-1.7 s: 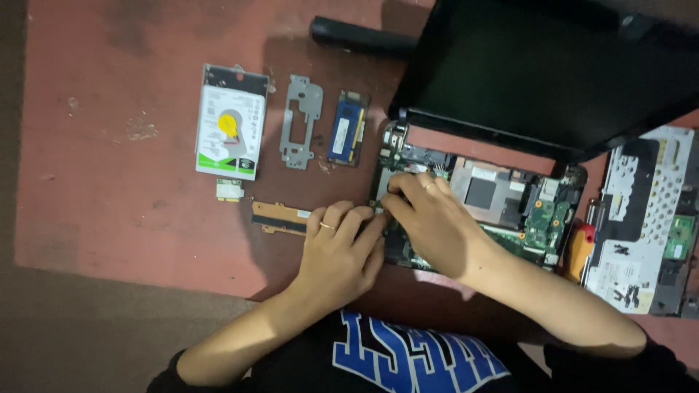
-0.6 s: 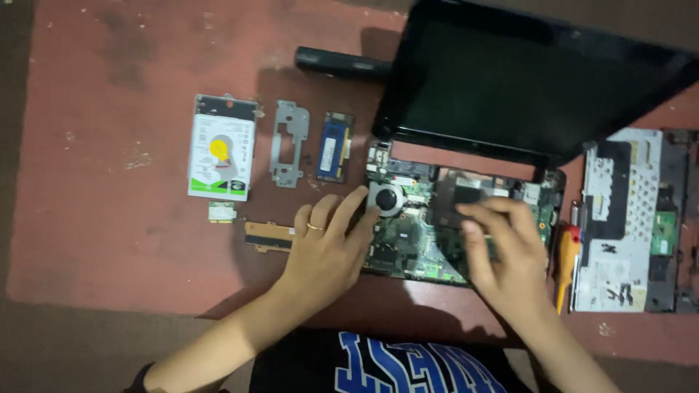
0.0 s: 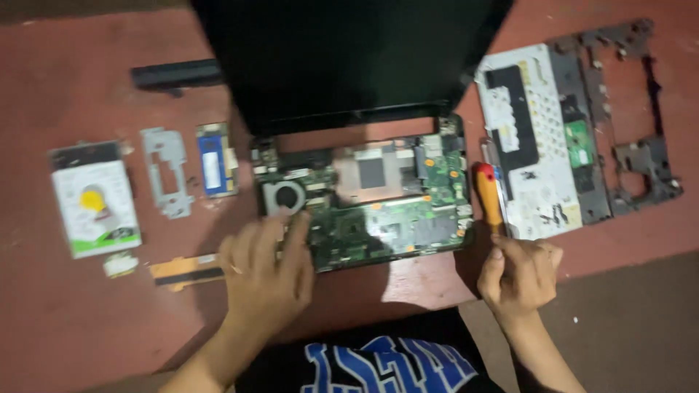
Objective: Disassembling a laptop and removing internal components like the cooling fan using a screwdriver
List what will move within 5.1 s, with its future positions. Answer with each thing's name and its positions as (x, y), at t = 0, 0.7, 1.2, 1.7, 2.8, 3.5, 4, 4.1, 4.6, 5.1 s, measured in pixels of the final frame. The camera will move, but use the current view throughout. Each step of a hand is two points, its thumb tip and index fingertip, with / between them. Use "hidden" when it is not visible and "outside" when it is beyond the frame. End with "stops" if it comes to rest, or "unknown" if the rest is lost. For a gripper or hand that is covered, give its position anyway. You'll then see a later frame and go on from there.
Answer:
copper heatsink plate with black stripe: (190, 272) (190, 272) (190, 272) (190, 272) (190, 272) (190, 272) (208, 275) (226, 273) (344, 224) (336, 224)
left hand: (303, 249)/(307, 223) (399, 263)/(405, 255) (387, 268)/(400, 258) (390, 263)/(395, 259) (156, 310)/(135, 286) (107, 275)/(94, 263) (131, 283)/(107, 255) (175, 294)/(146, 251) (297, 242)/(292, 210) (300, 236)/(297, 210)
right hand: (502, 252)/(496, 242) (523, 254)/(527, 249) (547, 248)/(538, 249) (525, 240)/(526, 234) (321, 229)/(319, 220) (230, 282)/(222, 245) (227, 284)/(226, 261) (249, 284)/(247, 259) (374, 236)/(376, 210) (364, 234)/(363, 207)

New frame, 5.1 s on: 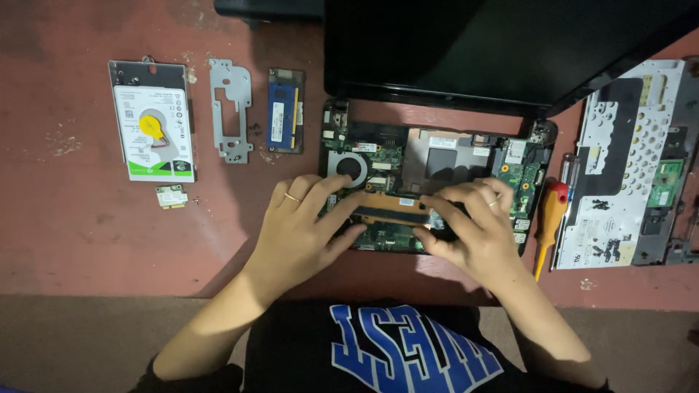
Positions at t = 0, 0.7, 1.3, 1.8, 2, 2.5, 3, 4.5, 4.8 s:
copper heatsink plate with black stripe: (391, 210) (376, 209) stops
yellow screwdriver with red cap: (549, 226) (549, 226) (549, 226) (549, 226) (549, 226) (549, 226) (549, 226) (584, 319) (555, 334)
left hand: (359, 218)/(365, 194) (323, 224)/(320, 210) (176, 205)/(176, 202) (187, 202)/(191, 205) (192, 201)/(195, 203) (198, 199)/(200, 203) (212, 208)/(215, 205) (467, 233)/(478, 233) (442, 236)/(451, 234)
right hand: (419, 228)/(426, 202) (422, 229)/(428, 196) (391, 211)/(392, 195) (405, 213)/(407, 195) (413, 214)/(415, 196) (491, 213)/(501, 194) (594, 235)/(610, 217) (579, 325)/(666, 340) (551, 350)/(638, 369)

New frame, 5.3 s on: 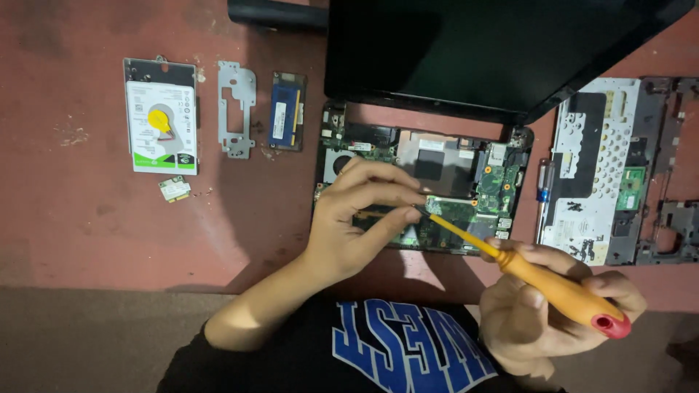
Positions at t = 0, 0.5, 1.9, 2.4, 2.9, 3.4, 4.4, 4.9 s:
yellow screwdriver with red cap: (524, 271) (496, 260) (470, 258) (470, 272) (466, 248) (451, 250) (439, 259) (482, 270)
left hand: (419, 213)/(424, 200) (405, 221)/(404, 213) (451, 279)/(458, 235) (445, 275)/(478, 241) (453, 255)/(456, 239) (434, 280)/(470, 220) (372, 239)/(384, 218) (192, 218)/(183, 210)
right hand: (539, 282)/(597, 285) (497, 265)/(546, 285) (449, 242)/(520, 299) (481, 287)/(488, 248) (443, 265)/(502, 226) (456, 268)/(475, 240) (427, 284)/(455, 250) (519, 277)/(543, 266)

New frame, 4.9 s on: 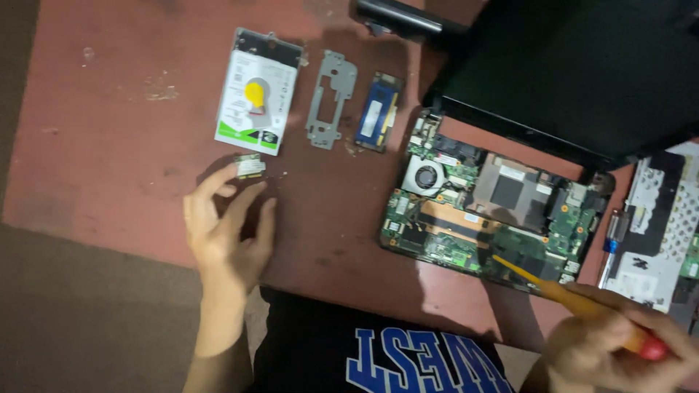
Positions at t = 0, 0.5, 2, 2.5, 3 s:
yellow screwdriver with red cap: (573, 302) (550, 289) (588, 285) (615, 272) (564, 240)
left hand: (266, 195)/(262, 184) (268, 176)/(269, 166) (522, 183)/(515, 193) (514, 187)/(517, 189) (447, 201)/(462, 164)
right hand: (620, 316)/(635, 311) (602, 304)/(617, 288) (661, 317)/(601, 272) (606, 282)/outside (555, 236)/(631, 249)

